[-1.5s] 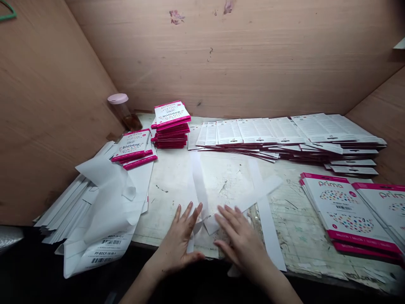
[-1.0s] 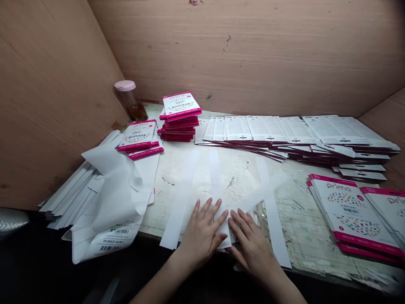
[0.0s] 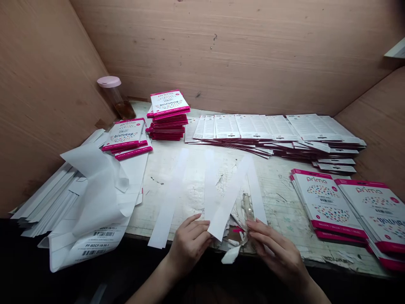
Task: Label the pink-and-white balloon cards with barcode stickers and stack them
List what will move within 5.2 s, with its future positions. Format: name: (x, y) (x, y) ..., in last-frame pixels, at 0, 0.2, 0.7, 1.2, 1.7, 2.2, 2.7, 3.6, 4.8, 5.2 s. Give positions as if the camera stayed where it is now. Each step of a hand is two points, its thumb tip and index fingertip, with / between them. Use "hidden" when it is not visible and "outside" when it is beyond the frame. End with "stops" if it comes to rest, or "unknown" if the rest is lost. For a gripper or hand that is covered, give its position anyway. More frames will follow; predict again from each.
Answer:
barcode sticker backing strip: (96, 196) (96, 196) (96, 196) (96, 196) (96, 196) (96, 196) (96, 196) (96, 196) (96, 196) (75, 203)
white paper strip: (230, 196) (231, 194) (234, 209) (242, 203) (241, 204) (241, 204) (241, 204) (241, 204) hidden hidden
white paper strip: (209, 186) (210, 185) (214, 176) (214, 176) (214, 176) (214, 176) (214, 176) (214, 176) hidden hidden
white paper strip: hidden hidden hidden hidden hidden (194, 196) (204, 185) (200, 198) hidden hidden
bunch of white paper strips: (170, 198) (170, 198) (170, 198) (175, 197) (184, 204) (178, 201) (170, 198) (171, 196) hidden hidden
left hand: (209, 234)/(214, 239) (215, 232)/(218, 240) (212, 242)/(210, 219) (172, 211)/(163, 211) (190, 217)/(189, 208) (187, 208)/(182, 200) (177, 203)/(167, 191) (177, 198)/(168, 190) (65, 225)/(52, 216) (66, 173)/(71, 179)
right hand: (257, 243)/(247, 235) (235, 238)/(225, 221) (252, 254)/(238, 240) (259, 247)/(245, 226) (188, 203)/(194, 212) (189, 199)/(192, 206) (191, 194)/(199, 189) (300, 203)/(301, 192) (199, 186)/(197, 178) (108, 201)/(112, 189)

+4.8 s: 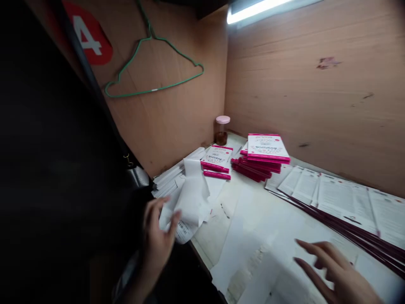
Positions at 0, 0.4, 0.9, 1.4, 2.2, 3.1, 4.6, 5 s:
barcode sticker backing strip: (192, 201) (186, 199) (202, 179) (210, 180) (209, 183) (211, 190) (210, 197) (207, 199)
barcode sticker: hidden hidden hidden hidden (202, 157) (169, 174) stops
barcode sticker: hidden hidden hidden hidden hidden (205, 163) (160, 189) (160, 189)
barcode sticker: hidden hidden hidden hidden hidden hidden (214, 176) (206, 178)
left hand: (183, 214)/(180, 203) (192, 180)/(190, 182) (204, 145)/(205, 147) (211, 143)/(213, 145) (217, 148)/(216, 149) (220, 157)/(221, 156) (223, 162)/(224, 159) (218, 159)/(216, 158)
right hand: (279, 259)/(277, 245) (201, 211)/(205, 203) (213, 156)/(216, 150) (219, 155)/(215, 147) (221, 165)/(218, 167) (223, 168)/(221, 164) (225, 176)/(223, 178) (218, 182)/(217, 186)

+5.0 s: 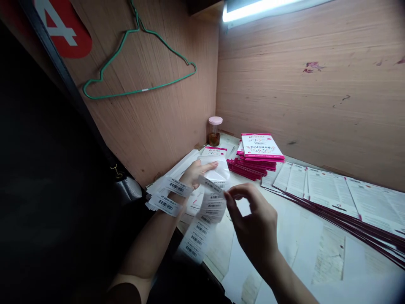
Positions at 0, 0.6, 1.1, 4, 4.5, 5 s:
barcode sticker backing strip: (212, 207) (213, 201) (213, 203) (200, 195) stops
bundle of pink-and-white cards: hidden hidden hidden (397, 205) (380, 202) (338, 186)
barcode sticker: (212, 186) (241, 239) stops
left hand: (220, 163)/(217, 162) (221, 161)/(220, 165) (226, 168)/(224, 167) (322, 259)/(311, 242) (321, 261)/(315, 255) (313, 254)/(307, 248)
right hand: (229, 191)/(229, 196) (230, 182)/(233, 177) (232, 183)/(228, 185) outside (348, 217)/(347, 195) (356, 208)/(344, 193)

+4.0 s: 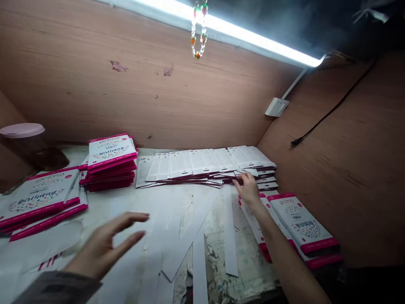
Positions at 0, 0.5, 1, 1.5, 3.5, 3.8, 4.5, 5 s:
bundle of pink-and-white cards: (199, 160) (197, 161) (180, 162) (198, 154) (197, 246) (197, 237) (197, 221) (200, 225)
white paper strip: (187, 241) (187, 241) (187, 241) (187, 241) (187, 241) (187, 241) (187, 241) (177, 256)
left hand: (145, 238)/(147, 226) (168, 228)/(169, 224) (162, 227)/(164, 224) (147, 223)/(134, 199) (169, 239)/(163, 218) (172, 240)/(171, 226) (186, 211)/(180, 196) (189, 212)/(186, 191)
right hand: (234, 181)/(235, 179) (191, 178)/(187, 164) (189, 171)/(185, 164) (207, 172)/(206, 175) (229, 252)/(224, 221) (227, 267)/(219, 235) (210, 229)/(220, 222) (215, 196)/(221, 189)

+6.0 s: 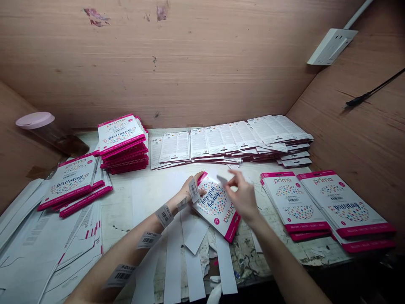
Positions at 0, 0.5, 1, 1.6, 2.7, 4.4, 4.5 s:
bundle of pink-and-white cards: (216, 205) (219, 207) (220, 208) (218, 210) (219, 215) (221, 200) (238, 198)
white paper strip: (197, 235) (196, 236) (213, 205) (216, 203) (185, 229) hidden hidden
barcode sticker: (194, 191) (194, 191) (194, 191) (194, 191) hidden (218, 197) (234, 193)
left hand: (206, 192)/(202, 173) (213, 204)/(218, 192) (213, 209)/(221, 192) (208, 206)/(217, 202) (210, 211)/(216, 201) (216, 179)/(204, 177) (218, 178)/(207, 177)
right hand: (227, 184)/(224, 175) (215, 212)/(211, 206) (208, 216)/(207, 223) (213, 208)/(216, 214) (190, 238)/(185, 242) (236, 224)/(258, 210) unknown

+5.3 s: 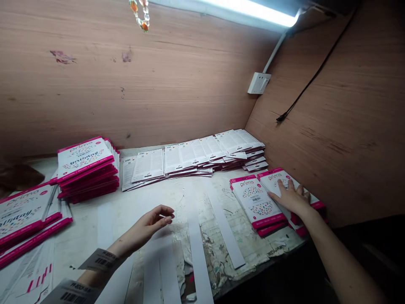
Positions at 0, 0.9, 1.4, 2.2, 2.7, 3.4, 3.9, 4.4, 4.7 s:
bundle of pink-and-white cards: (288, 193) (273, 192) stops
bundle of pink-and-white cards: (179, 156) (176, 155) (179, 217) (190, 236) (191, 239) (197, 229) (199, 228) (199, 229) (198, 226)
white paper strip: (197, 245) (197, 245) (197, 245) (197, 245) (197, 245) (197, 245) (196, 272) (184, 268) (190, 266)
left hand: (172, 217)/(174, 215) (160, 231)/(163, 227) (160, 231)/(145, 201) (167, 248)/(162, 237) (167, 249)/(162, 241) (188, 259)/(189, 221) (191, 263)/(191, 223) stops
right hand: (267, 189)/(278, 178) (181, 162)/(175, 158) (210, 214)/(207, 202) (178, 176)/(171, 170) (210, 217)/(193, 193) (209, 214)/(214, 204) (190, 191)/(190, 186) (194, 200)/(190, 198) (204, 250)/(196, 244)

